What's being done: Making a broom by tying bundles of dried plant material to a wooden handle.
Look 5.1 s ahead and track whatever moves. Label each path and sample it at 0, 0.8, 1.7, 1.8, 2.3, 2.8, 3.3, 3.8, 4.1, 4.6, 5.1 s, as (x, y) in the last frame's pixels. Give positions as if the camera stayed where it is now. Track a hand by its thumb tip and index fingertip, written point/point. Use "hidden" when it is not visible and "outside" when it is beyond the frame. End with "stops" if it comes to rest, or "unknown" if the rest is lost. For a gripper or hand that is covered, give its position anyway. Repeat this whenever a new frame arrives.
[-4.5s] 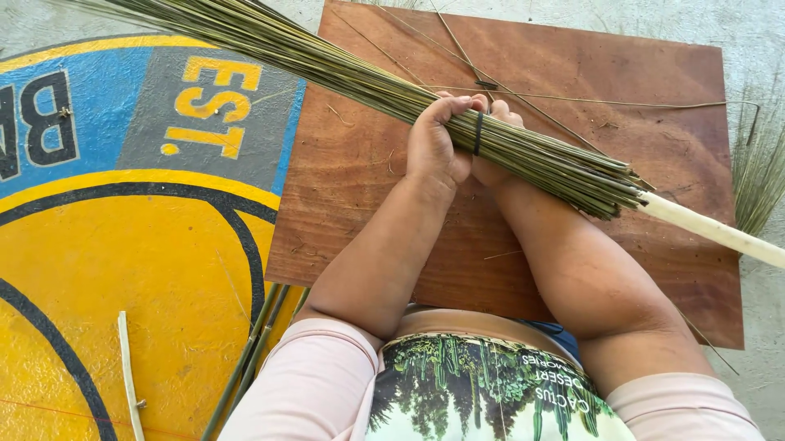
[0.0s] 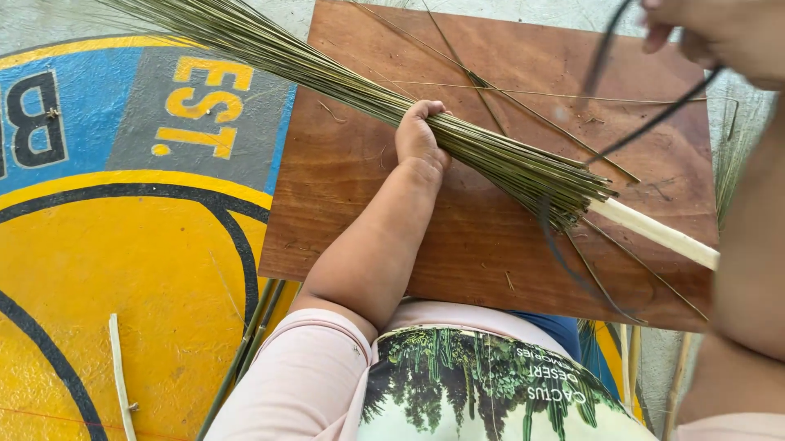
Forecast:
broom of dried green stalks on a pale wooden handle: (429, 123) (433, 125) (433, 123) (434, 125) (437, 126) (438, 127) (437, 127) (431, 122) (436, 123) (450, 132) (481, 150)
black rubber strip: (650, 123) (502, 183) (569, 139) (578, 115) (548, 106) (544, 125) (530, 139) (461, 251) (462, 152) (546, 94) (581, 63)
left hand: (436, 103)/(432, 106) (437, 103)/(435, 103) (437, 101)/(436, 98) (438, 100)/(436, 99) (441, 102)/(441, 101) (444, 103)/(443, 101) (442, 103)/(441, 102) (436, 96)/(434, 96) (435, 99)/(428, 98) (455, 100)/(447, 100) (491, 129)/(495, 128)
right hand: (634, 10)/(625, 17) (485, 184)/(496, 166) (553, 130)/(554, 130) (557, 108)/(559, 106) (521, 96)/(525, 89) (525, 117)/(530, 106) (517, 132)/(519, 131) (469, 289)/(468, 280) (456, 212)/(471, 199) (554, 58)/(557, 74) (584, 22)/(588, 2)

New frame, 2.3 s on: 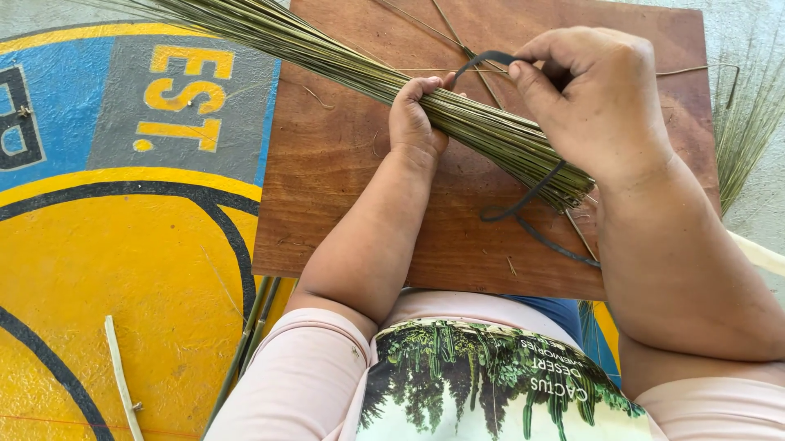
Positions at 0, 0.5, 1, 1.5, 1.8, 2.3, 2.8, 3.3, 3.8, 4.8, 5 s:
broom of dried green stalks on a pale wooden handle: (429, 105) (431, 106) (429, 107) (423, 101) (428, 101) (444, 110) (476, 127) (480, 129) (457, 125) (434, 108) (440, 115)
black rubber strip: (546, 76) (542, 97) (528, 112) (458, 234) (456, 132) (541, 68) (578, 32) (540, 51) (478, 142) (458, 123) (465, 130)
left hand: (433, 80)/(433, 79) (436, 80)/(435, 79) (434, 81)/(433, 80) (428, 74)/(425, 74) (427, 76)/(420, 75) (448, 75)/(440, 76) (486, 105)/(490, 104) (490, 107)/(485, 113) (465, 105)/(459, 96) (436, 93)/(444, 82) (445, 97)/(456, 87)
right hand: (517, 67)/(521, 59) (522, 89)/(527, 77) (514, 105)/(516, 104) (467, 272)/(466, 262) (452, 194)/(466, 180) (549, 29)/(553, 46) outside (527, 17)/(525, 8) (486, 126)/(505, 75) (418, 54)/(461, 98) (419, 74)/(425, 94)

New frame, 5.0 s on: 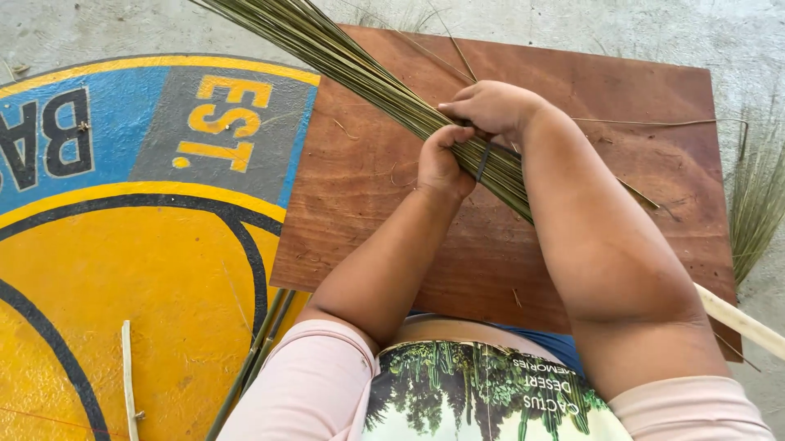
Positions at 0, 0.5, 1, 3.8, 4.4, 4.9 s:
broom of dried green stalks on a pale wooden handle: (460, 145) (463, 155) (467, 161) (489, 148) (461, 149) (455, 146)
black rubber strip: (483, 159) (500, 129) (567, 116) (581, 89) (415, 245) (454, 221)
left hand: (465, 129)/(476, 120) (470, 137)/(476, 130) (475, 143)/(476, 140) (505, 132)/(507, 134) (472, 129)/(473, 133) (454, 120)/(452, 123)
right hand: (443, 107)/(447, 125) (520, 68)/(511, 78) (644, 61)/(627, 60) outside/(628, 18) (421, 254)/(415, 266) (463, 231)/(460, 232)

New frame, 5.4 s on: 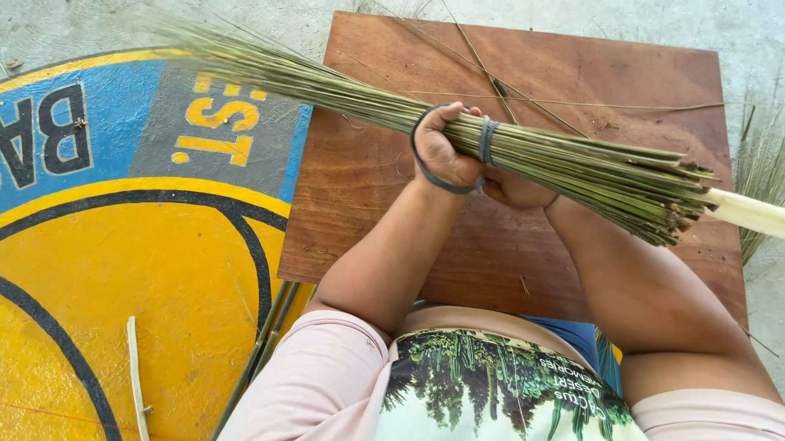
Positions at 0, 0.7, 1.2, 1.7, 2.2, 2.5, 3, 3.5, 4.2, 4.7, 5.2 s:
broom of dried green stalks on a pale wooden handle: (456, 130) (458, 131) (447, 125) (444, 127) (442, 125) (441, 121) (442, 127) (443, 128) (440, 126) (442, 122) (440, 117)
black rubber strip: (464, 189) (465, 165) (462, 168) (459, 157) (440, 152) (441, 149) (441, 150) (443, 151) (445, 150) (495, 165) (489, 162)
left hand: (457, 107)/(457, 107) (459, 108)/(458, 114) (440, 102)/(435, 109) (431, 105)/(424, 114) (428, 103)/(425, 102) (426, 90)/(426, 95) (431, 105)/(428, 106) (432, 99)/(428, 102) (428, 96)/(423, 100) (429, 93)/(423, 99) (429, 89)/(422, 96)
right hand: (485, 188)/(483, 178) (475, 207)/(472, 181) (485, 262)/(465, 218) (564, 174)/(560, 101) (462, 179)/(478, 112) (462, 159)/(471, 99) (467, 169)/(477, 105) (485, 163)/(490, 115) (515, 168)/(543, 87) (699, 106)/(635, 86) (739, 130)/(679, 89)

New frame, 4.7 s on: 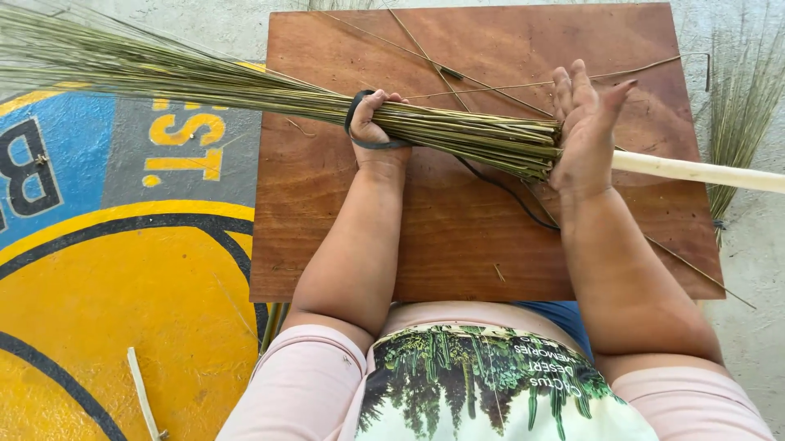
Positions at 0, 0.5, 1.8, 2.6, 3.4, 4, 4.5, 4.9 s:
broom of dried green stalks on a pale wooden handle: (397, 120) (394, 115) (405, 113) (394, 107) stops
black rubber strip: (456, 157) (449, 155) (449, 149) (437, 146) (444, 148) (448, 147) (469, 165) (495, 118)
left hand: (380, 92)/(375, 99) (378, 88)/(372, 96) (386, 88)/(384, 92) (377, 83)/(375, 87) (376, 85)/(374, 66) (389, 87)/(371, 79) stops
right hand: (639, 79)/(583, 63) (681, 99)/(625, 61) (602, 130)/(553, 118) (464, 158)/(473, 67) (483, 133)/(488, 105) (457, 140)/(479, 96) (369, 149)/(386, 131) (459, 26)/(460, 51)

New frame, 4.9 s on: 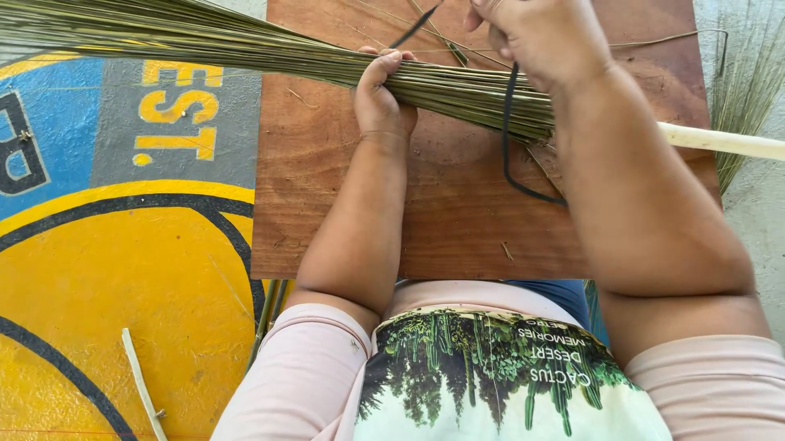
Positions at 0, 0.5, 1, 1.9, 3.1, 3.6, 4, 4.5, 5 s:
black rubber strip: (510, 92) (504, 31) (485, 214) (429, 267) (505, 195) (454, 176) (452, 178) (451, 182) (430, 167)
right hand: outside/(475, 17) (519, 27)/(512, 35) (479, 221)/(470, 209) (421, 194)/(425, 183) (454, 53)/(458, 58) (426, 28)/(433, 34) (432, 40)/(438, 45) (436, 54)/(439, 46) (437, 188)/(436, 179)

